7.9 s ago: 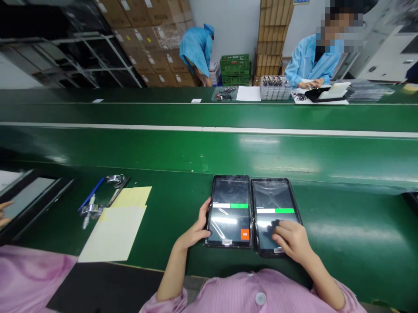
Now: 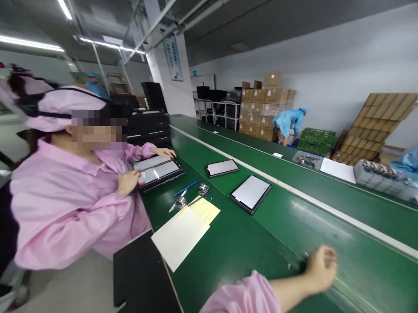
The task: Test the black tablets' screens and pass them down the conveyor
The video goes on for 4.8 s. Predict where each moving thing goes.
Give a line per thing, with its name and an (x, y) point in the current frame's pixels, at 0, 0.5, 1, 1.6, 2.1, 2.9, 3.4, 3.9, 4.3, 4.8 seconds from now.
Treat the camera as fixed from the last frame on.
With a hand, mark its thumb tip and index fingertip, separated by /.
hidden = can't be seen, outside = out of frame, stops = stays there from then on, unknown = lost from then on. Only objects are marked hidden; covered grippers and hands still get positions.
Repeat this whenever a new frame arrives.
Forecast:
black tablet with screen film: (251, 193) (261, 195) (272, 197) (279, 195) (284, 203) hidden hidden hidden outside outside
black tablet with screen film: (222, 168) (222, 168) (222, 168) (222, 168) (222, 168) (249, 182) (254, 187) (279, 245) (293, 291) (293, 291)

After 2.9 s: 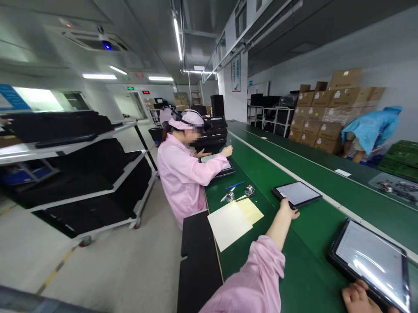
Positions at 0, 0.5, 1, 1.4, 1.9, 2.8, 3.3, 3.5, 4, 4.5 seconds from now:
black tablet with screen film: (297, 194) (305, 202) (351, 290) outside stops
left hand: (288, 195)/(292, 199) (302, 206)/(297, 211) outside/(317, 300) outside outside outside/(309, 297) (301, 303)/(304, 276) outside/(309, 292) (300, 295)/(301, 270) (314, 308)/(317, 290)

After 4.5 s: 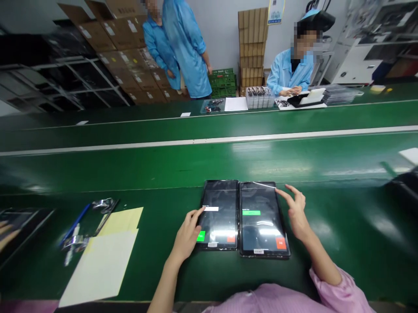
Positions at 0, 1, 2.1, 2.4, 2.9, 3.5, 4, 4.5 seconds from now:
black tablet with screen film: (219, 215) (219, 215) (219, 215) (219, 215) (219, 218) (216, 219) (213, 226) (213, 226)
left hand: (200, 223)/(204, 208) (230, 196)/(228, 184) (223, 203)/(225, 189) (223, 180)/(224, 184) (234, 178)/(233, 187) (232, 173)/(229, 184) (237, 202)/(238, 190) (235, 204)/(237, 191)
right hand: (289, 212)/(275, 191) (272, 189)/(263, 183) (273, 186)/(262, 188) (272, 186)/(260, 186) (279, 182)/(265, 188) (281, 178)/(274, 181) (283, 177)/(270, 181) (280, 183)/(265, 176)

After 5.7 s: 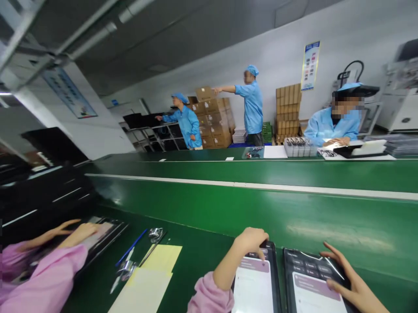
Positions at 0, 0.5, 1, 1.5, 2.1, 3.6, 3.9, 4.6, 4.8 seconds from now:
black tablet with screen film: (317, 291) outside outside outside outside hidden hidden outside outside
black tablet with screen film: (255, 285) (255, 295) (255, 297) (254, 298) (255, 300) hidden (245, 255) outside (252, 307)
left hand: (266, 262)/(267, 244) (260, 276)/(270, 234) (268, 281)/(277, 250) (267, 284)/(278, 267) (269, 284)/(279, 261) unknown
right hand: (330, 277)/(324, 245) (339, 281)/(343, 257) (350, 300)/(349, 284) (352, 302)/(352, 296) (353, 298)/(350, 283) unknown

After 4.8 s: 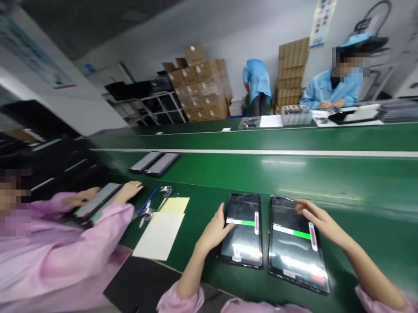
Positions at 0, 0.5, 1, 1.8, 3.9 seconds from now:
left hand: (234, 221)/(224, 204) (221, 238)/(216, 224) (222, 244)/(217, 224) (252, 209)/(250, 198) (281, 245)/(267, 229)
right hand: (303, 207)/(293, 204) (294, 259)/(286, 257) (291, 255)/(281, 261) (318, 214)/(315, 207) (315, 216)/(315, 213)

